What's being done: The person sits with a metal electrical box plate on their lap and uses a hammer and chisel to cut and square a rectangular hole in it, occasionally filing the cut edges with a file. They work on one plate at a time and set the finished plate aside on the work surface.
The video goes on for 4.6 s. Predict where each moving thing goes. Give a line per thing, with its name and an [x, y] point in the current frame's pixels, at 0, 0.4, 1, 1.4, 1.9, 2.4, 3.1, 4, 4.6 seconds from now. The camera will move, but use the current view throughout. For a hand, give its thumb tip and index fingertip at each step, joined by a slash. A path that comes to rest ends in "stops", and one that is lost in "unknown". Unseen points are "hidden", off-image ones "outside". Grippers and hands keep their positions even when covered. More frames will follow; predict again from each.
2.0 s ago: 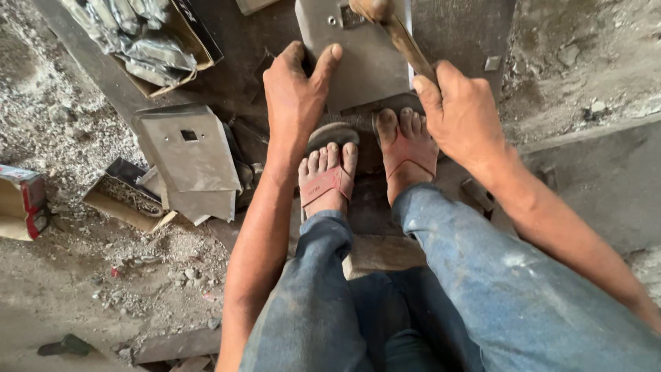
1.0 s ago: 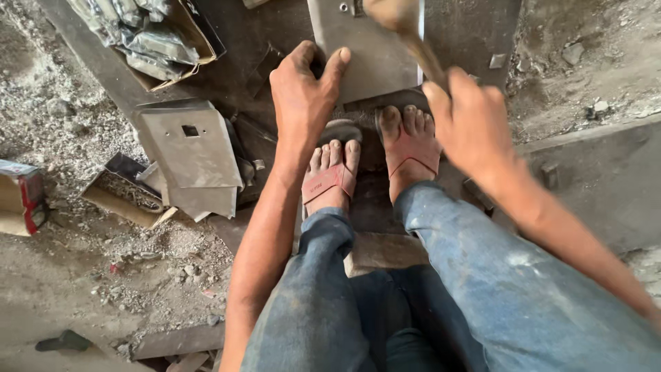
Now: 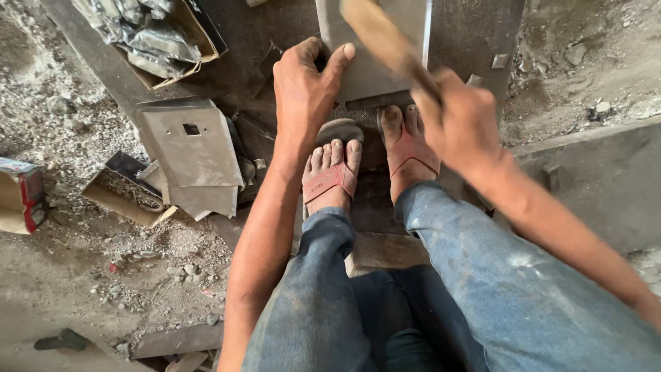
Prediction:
wooden-handled hammer: [401, 58] [397, 36] [425, 34] [488, 45] [407, 96] [412, 69] [417, 81] [447, 109] [589, 61]
grey metal box plate with square hole: [372, 46] [373, 44] [366, 44] [320, 30] [331, 41] [336, 63] [338, 60] [204, 168] [200, 158]
left hand: [349, 47]/[324, 70] [348, 44]/[327, 64] [346, 43]/[326, 50] [326, 94]/[341, 66] [334, 109]/[344, 89] [342, 131]/[349, 111] [344, 135]/[353, 109] [169, 186]/[163, 172] [254, 156]/[246, 141]
right hand: [413, 89]/[433, 98] [414, 82]/[438, 90] [431, 78]/[446, 88] [477, 87]/[468, 108] [420, 126]/[437, 129] [423, 107]/[443, 114] [424, 110]/[445, 117] [466, 115]/[455, 160] [517, 117]/[505, 129]

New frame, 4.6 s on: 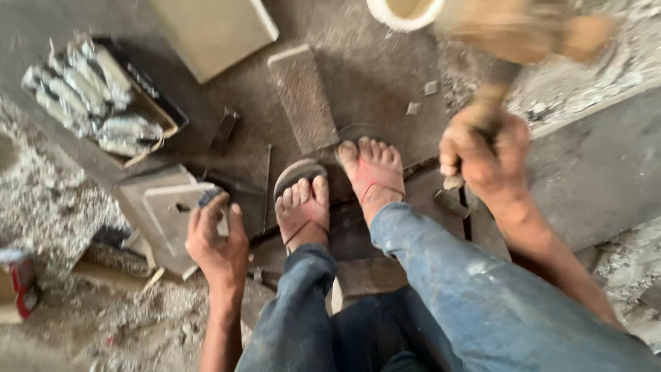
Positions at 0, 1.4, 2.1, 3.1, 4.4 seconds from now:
wooden-handled hammer: [499, 79] [385, 98] [392, 113] [408, 125] [408, 125]
left hand: [233, 207]/[223, 195] [258, 191]/[253, 179] [256, 184]/[249, 174] [333, 316]/[328, 307] [256, 276]/[253, 268]
right hand: [455, 134]/[451, 145] [382, 146]/[395, 148] [402, 145]/[416, 131] [398, 189]/[409, 157] [413, 216]/[425, 196]

